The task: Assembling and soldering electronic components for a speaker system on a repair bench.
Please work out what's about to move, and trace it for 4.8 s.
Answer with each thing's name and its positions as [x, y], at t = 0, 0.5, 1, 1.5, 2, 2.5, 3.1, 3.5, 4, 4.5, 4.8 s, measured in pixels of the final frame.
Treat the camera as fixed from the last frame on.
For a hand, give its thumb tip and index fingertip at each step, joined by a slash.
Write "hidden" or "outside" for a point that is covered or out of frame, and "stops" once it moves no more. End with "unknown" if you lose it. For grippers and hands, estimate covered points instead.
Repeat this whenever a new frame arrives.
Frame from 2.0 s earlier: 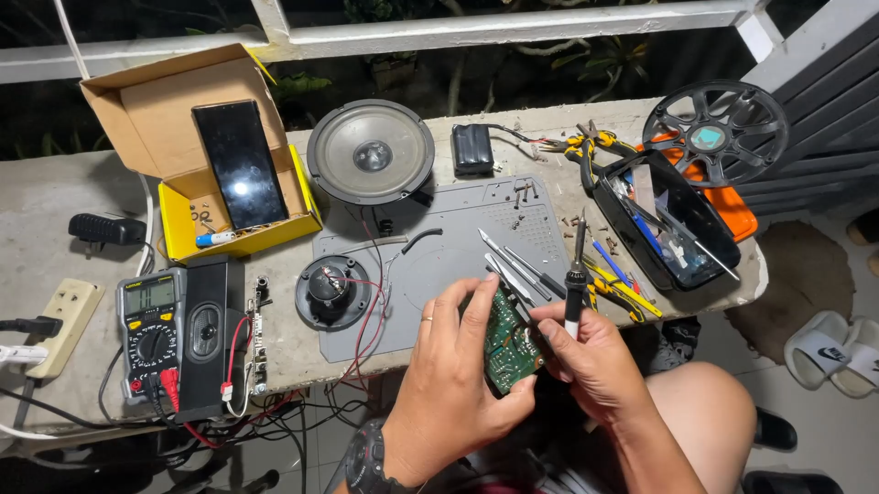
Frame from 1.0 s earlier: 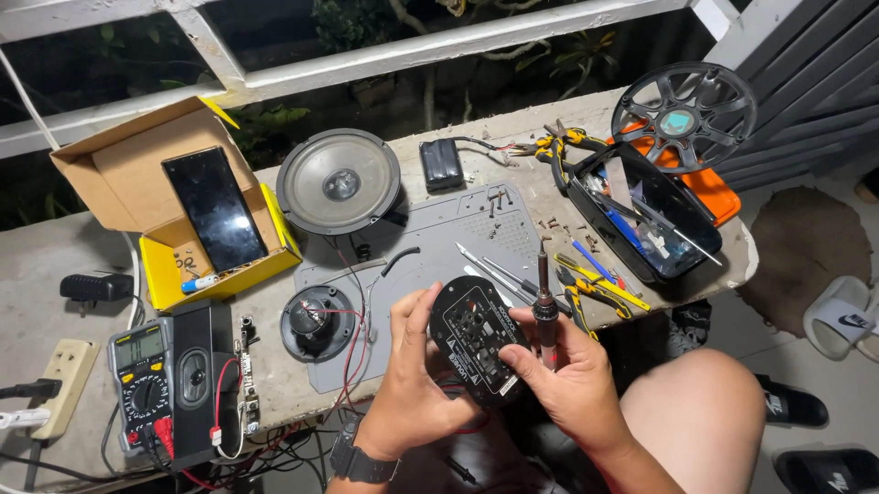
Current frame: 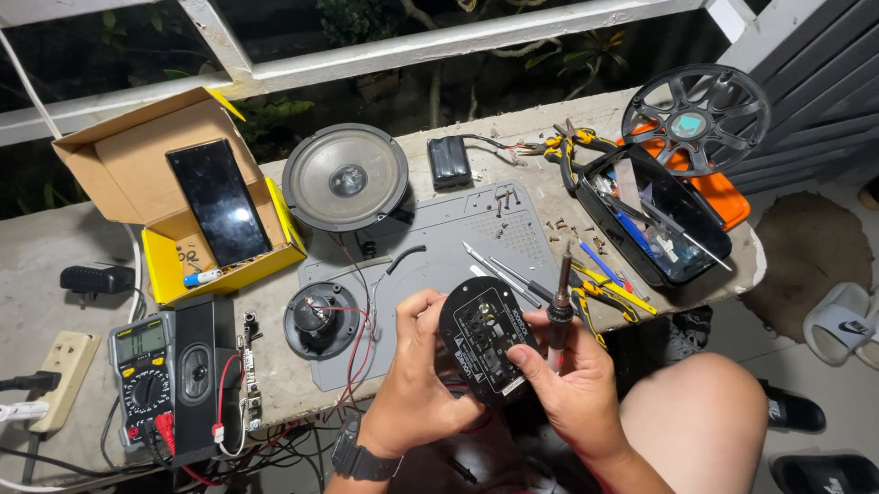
soldering iron: [560, 312] [568, 304] [558, 298] [558, 297] [552, 310] [548, 309] [550, 313] [549, 316] [541, 331] [550, 327] [547, 319]
left hand: [484, 384]/[461, 302] [496, 391]/[460, 302] [494, 391]/[451, 293] [499, 390]/[456, 295] [493, 384]/[439, 297] [494, 388]/[437, 297] [491, 392]/[437, 298] [489, 391]/[433, 292] [495, 398]/[435, 291] [498, 395]/[445, 291] [497, 387]/[461, 295]
right hand: [517, 349]/[528, 320] [521, 346]/[531, 321] [518, 346]/[527, 320] [518, 347]/[528, 319] [519, 365]/[524, 318] [512, 376]/[519, 318] [509, 383]/[524, 326] [506, 384]/[523, 328] [501, 387]/[517, 338] [513, 381]/[527, 335] [516, 372]/[529, 332]

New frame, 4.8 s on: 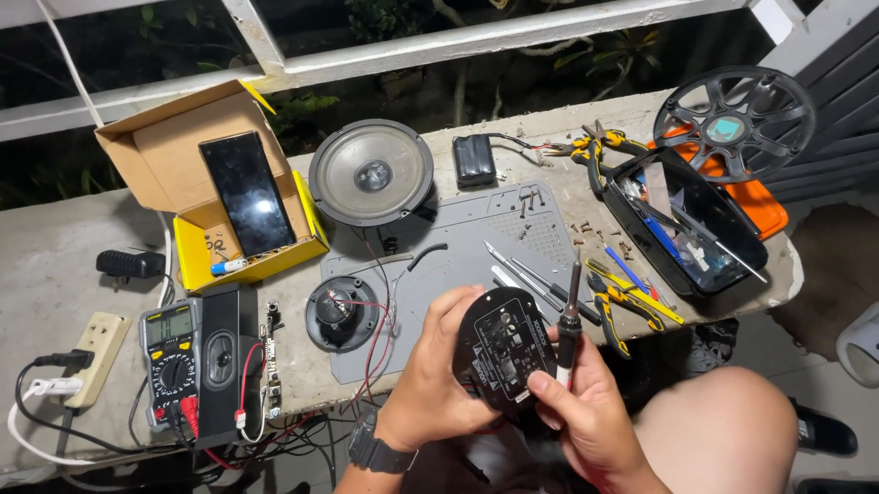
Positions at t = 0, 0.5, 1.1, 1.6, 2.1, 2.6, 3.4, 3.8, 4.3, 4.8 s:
amplifier circuit board with black oval faceplate: [505, 349] [510, 346] [506, 344] [497, 338] [496, 358] [506, 346] [506, 377] [508, 389] [504, 372] [507, 369]
soldering iron: [569, 324] [573, 316] [570, 319] [574, 312] [576, 346] [580, 335] [580, 322] [574, 338] [569, 341] [575, 351]
left hand: [517, 390]/[484, 296] [514, 379]/[474, 297] [517, 379]/[476, 296] [516, 382]/[457, 289] [532, 393]/[449, 296] [536, 369]/[463, 311] [519, 449]/[475, 314] [506, 435]/[503, 357] [490, 412]/[494, 355] [507, 418]/[498, 362]
right hand: [535, 376]/[549, 336] [540, 367]/[552, 332] [532, 367]/[545, 330] [547, 348]/[549, 326] [575, 392]/[547, 353] [508, 424]/[549, 334] [553, 413]/[547, 331] [546, 431]/[540, 350] [531, 421]/[537, 336] [531, 424]/[540, 336]

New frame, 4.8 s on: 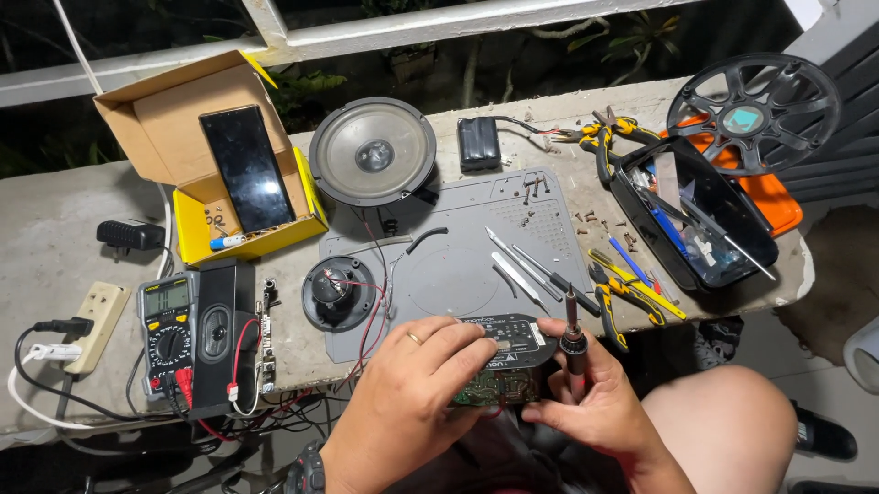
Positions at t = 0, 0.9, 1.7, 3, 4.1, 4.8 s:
amplifier circuit board with black oval faceplate: [503, 357] [510, 371] [498, 375] [502, 367] [528, 364] [530, 385]
soldering iron: [573, 342] [561, 293] [548, 293] [569, 302] [609, 300] [602, 301]
left hand: [499, 406]/[492, 349] [483, 366]/[483, 360] [471, 364]/[471, 363] [495, 388]/[471, 314] [557, 416]/[497, 320] [528, 377]/[532, 332]
right hand: [525, 413]/[538, 325] [540, 345]/[533, 322] [528, 345]/[518, 325] [544, 353]/[538, 324] [567, 346]/[571, 324] [567, 347]/[565, 326]

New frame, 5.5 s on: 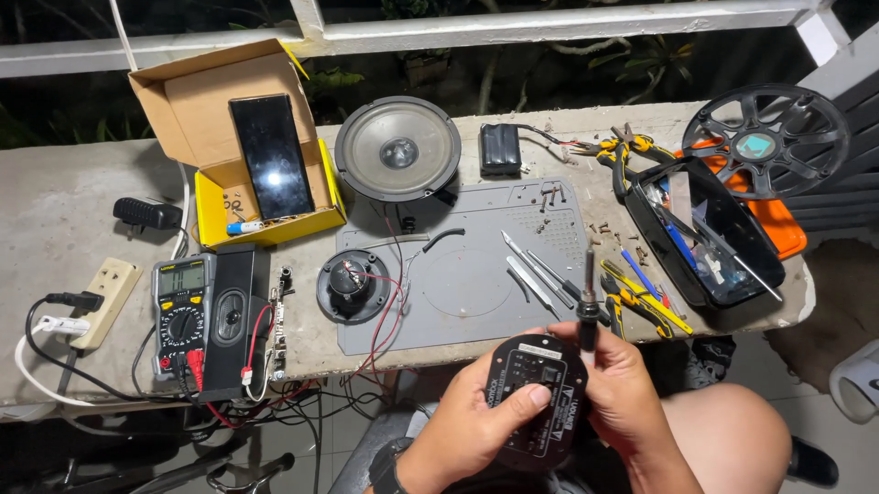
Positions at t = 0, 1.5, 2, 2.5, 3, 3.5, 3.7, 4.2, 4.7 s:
amplifier circuit board with black oval faceplate: [537, 401] [437, 384] [450, 377] [451, 377] [451, 375] [449, 373] [449, 372] [449, 375] [459, 371]
soldering iron: [588, 310] [489, 276] stops
black-handled precision screwdriver: [566, 285] [561, 277] [578, 266] [578, 223] [556, 170] [535, 179] [532, 180] [531, 177] [583, 241]
left hand: [543, 391]/[545, 337] [444, 363]/[453, 347] [460, 358]/[466, 337] [461, 355]/[464, 331] [458, 356]/[462, 326] [457, 352]/[463, 328] [458, 352]/[464, 327] [457, 352]/[463, 327] [465, 350]/[465, 330]
right hand: [557, 354]/[552, 330] [568, 288]/[562, 278] [593, 280]/[580, 253] [561, 233]/[560, 225] [537, 186]/[532, 182] [530, 193]/[521, 186] [525, 193]/[519, 187] [530, 187]/[519, 183] [551, 264]/[564, 251]

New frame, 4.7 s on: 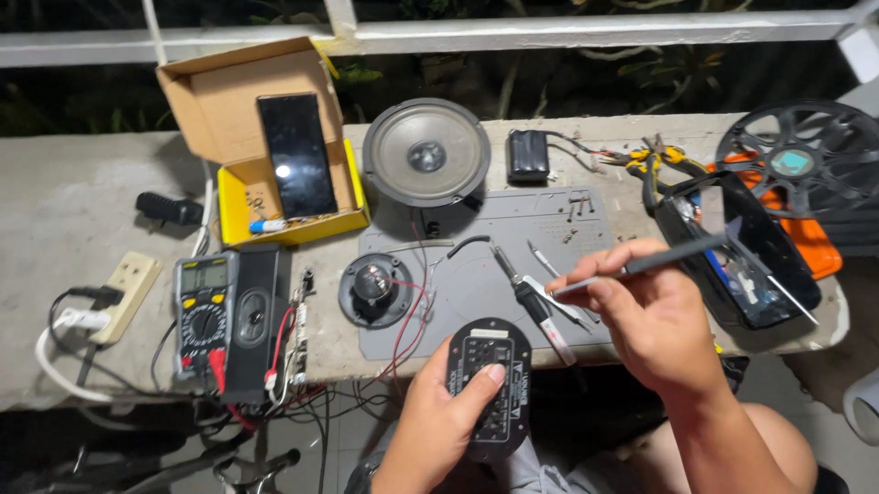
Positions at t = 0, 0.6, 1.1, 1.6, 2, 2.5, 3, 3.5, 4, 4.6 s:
black-handled precision screwdriver: [639, 265] [562, 359] [552, 365] [538, 335] [534, 332] [552, 344] [548, 352] [540, 347] [559, 346] [626, 359]
left hand: [498, 367]/[496, 345] [503, 367]/[498, 333] [504, 366]/[498, 336] [505, 364]/[500, 336] [505, 361]/[502, 335] [503, 361]/[502, 336] [508, 362]/[504, 336] [500, 361]/[502, 341] [503, 364]/[509, 337] [497, 365]/[515, 370]
right hand: [595, 284]/[609, 270] [536, 359]/[528, 352] [530, 359]/[519, 357] [522, 345]/[531, 308] [516, 343]/[559, 312] [554, 352]/[555, 315] [552, 357]/[549, 317] [532, 347]/[542, 333] [543, 355]/[560, 311] [626, 381]/[678, 312]

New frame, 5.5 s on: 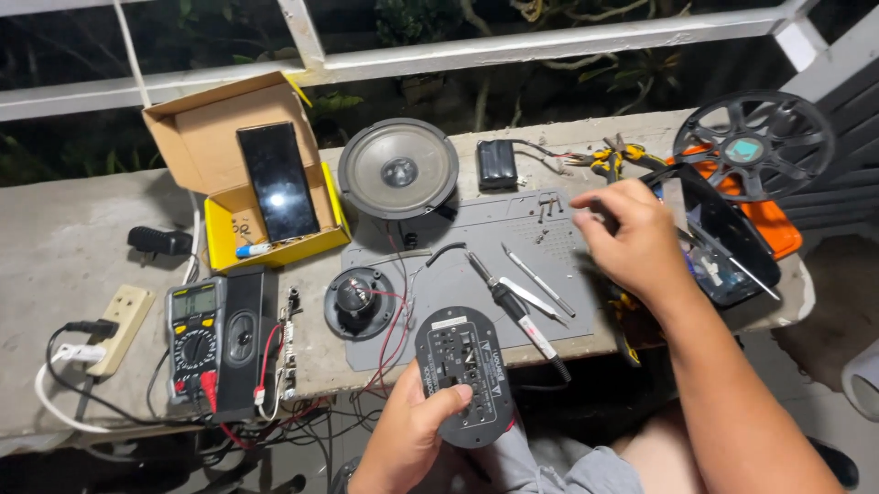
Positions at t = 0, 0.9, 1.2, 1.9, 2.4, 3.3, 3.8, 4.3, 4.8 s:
black-handled precision screwdriver: [599, 210] [560, 222] [563, 227] [648, 209] [549, 229] [570, 231] [569, 288] [544, 410] [532, 415]
left hand: [467, 389]/[470, 364] [434, 363]/[463, 352] [435, 361]/[464, 353] [461, 354]/[475, 350] [452, 351]/[472, 337] [454, 361]/[476, 346] [459, 361]/[474, 348] [478, 362]/[476, 350] [478, 358]/[485, 357]
right hand: [582, 217]/[574, 204] [547, 228]/[539, 222] [551, 233]/[542, 228] [641, 219]/[623, 189] [549, 238]/[542, 222] [573, 247]/[568, 239] [556, 302]/[550, 304] [530, 413]/[522, 402] [515, 416]/[507, 409]

